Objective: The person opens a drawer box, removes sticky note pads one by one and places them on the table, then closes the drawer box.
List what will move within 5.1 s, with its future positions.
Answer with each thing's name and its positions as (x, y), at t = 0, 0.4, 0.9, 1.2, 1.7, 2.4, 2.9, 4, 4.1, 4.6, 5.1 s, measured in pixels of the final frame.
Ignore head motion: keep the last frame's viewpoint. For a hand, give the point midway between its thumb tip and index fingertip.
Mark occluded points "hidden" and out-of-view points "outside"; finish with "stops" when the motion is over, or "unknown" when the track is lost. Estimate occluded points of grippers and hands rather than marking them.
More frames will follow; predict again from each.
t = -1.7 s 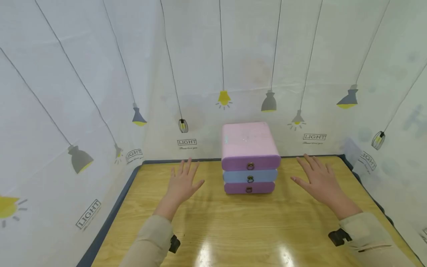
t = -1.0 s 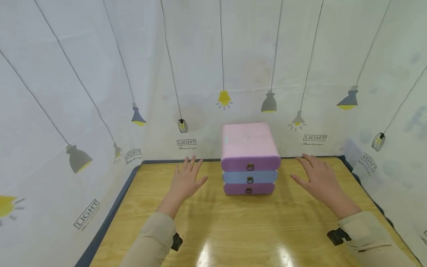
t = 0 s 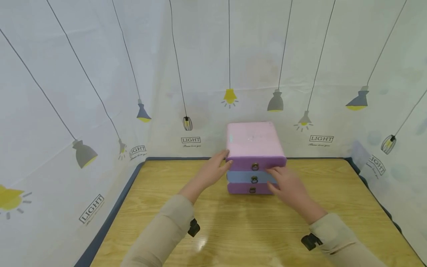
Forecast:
purple plastic drawer: (256, 164) (256, 164) (256, 164) (256, 165) (257, 169) (258, 174) (258, 176) (259, 185) stops
right hand: (264, 174) (257, 176) (253, 176) (254, 174) (255, 175) (258, 181) (260, 186) (263, 202) (262, 202) (263, 199) (264, 177)

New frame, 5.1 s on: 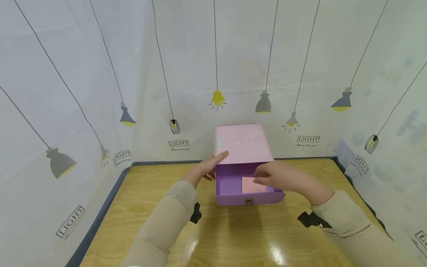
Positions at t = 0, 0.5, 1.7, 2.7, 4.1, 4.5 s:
pink sticky note pad: (253, 185) (253, 185) (253, 184) (279, 169) (293, 185) (290, 190)
right hand: (253, 180) (251, 178) (256, 183) (280, 166) (290, 182) (286, 188)

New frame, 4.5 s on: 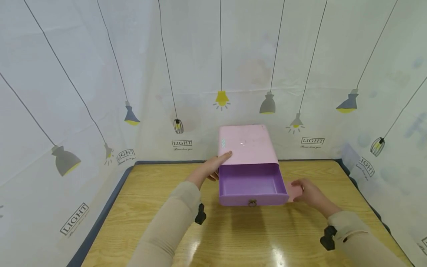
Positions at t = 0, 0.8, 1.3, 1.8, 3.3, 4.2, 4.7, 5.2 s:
pink sticky note pad: (294, 192) (293, 193) (291, 187) (289, 182) stops
right hand: (290, 190) (292, 193) (290, 189) (289, 185) (285, 178) (287, 181) (279, 188) (279, 189)

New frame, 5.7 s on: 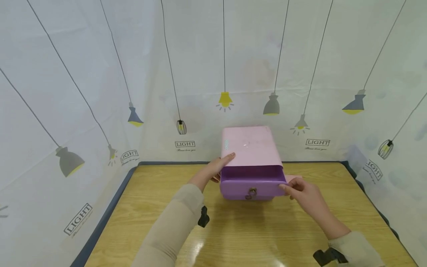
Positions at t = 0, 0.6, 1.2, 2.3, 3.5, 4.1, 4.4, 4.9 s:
purple plastic drawer: (253, 184) (252, 178) (251, 173) stops
left hand: (230, 158) (230, 157) (230, 157) (237, 151) (234, 151) (230, 149) stops
right hand: (280, 185) (278, 175) (276, 170) (276, 166) (272, 171) (260, 182) (253, 188) (247, 191)

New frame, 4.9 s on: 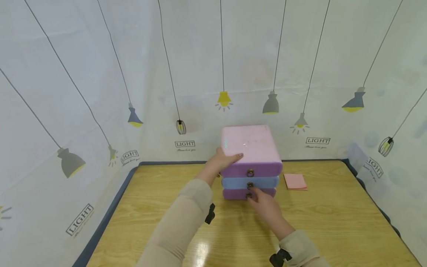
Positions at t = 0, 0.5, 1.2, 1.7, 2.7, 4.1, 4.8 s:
blue plastic drawer: (250, 183) (250, 183) (250, 183) (250, 187) (251, 195) (254, 203) (254, 203)
right hand: (247, 190) (248, 189) (250, 191) (252, 196) (255, 205) (255, 223) (254, 196)

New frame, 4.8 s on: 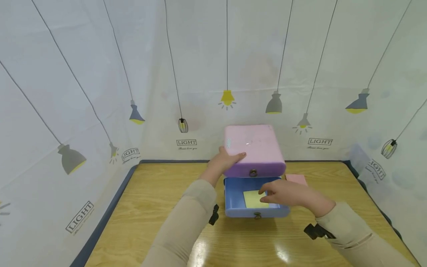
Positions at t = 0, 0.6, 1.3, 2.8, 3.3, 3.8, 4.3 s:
yellow sticky note pad: (256, 200) (255, 199) (254, 200) (260, 198) (278, 192) (295, 190) (304, 196)
right hand: (257, 196) (256, 193) (255, 196) (262, 195) (277, 188) (295, 189) (304, 193)

